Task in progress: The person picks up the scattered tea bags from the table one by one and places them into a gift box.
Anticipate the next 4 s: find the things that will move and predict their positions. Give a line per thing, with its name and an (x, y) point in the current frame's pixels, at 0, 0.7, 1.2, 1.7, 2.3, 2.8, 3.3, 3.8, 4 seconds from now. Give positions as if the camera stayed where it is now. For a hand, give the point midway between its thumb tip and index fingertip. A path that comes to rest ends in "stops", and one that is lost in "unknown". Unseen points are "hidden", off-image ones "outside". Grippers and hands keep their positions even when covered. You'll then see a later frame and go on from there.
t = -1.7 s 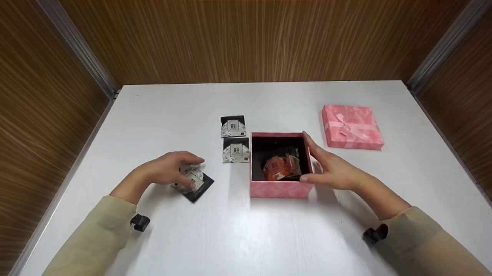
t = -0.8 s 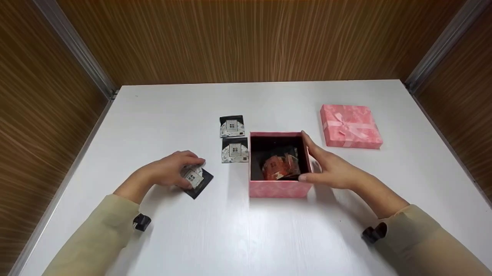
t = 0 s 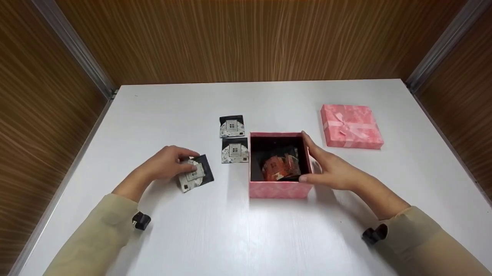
black and white tea bag: (195, 173) (215, 141) (265, 143) (281, 155) (288, 160) stops
left hand: (202, 160) (213, 137) (263, 140) (284, 153) (281, 166) (281, 166) (283, 163) (269, 123) (251, 111)

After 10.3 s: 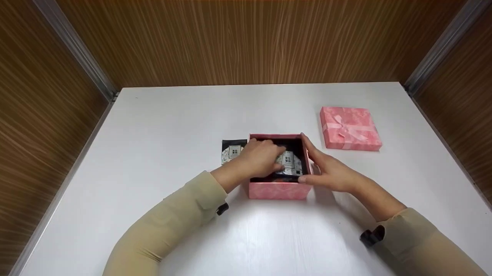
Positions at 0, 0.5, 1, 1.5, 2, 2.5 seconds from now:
black and white tea bag: (287, 160) (283, 164) (270, 168) stops
left hand: (285, 162) (288, 162) (288, 140) (244, 113) (235, 136) (235, 143)

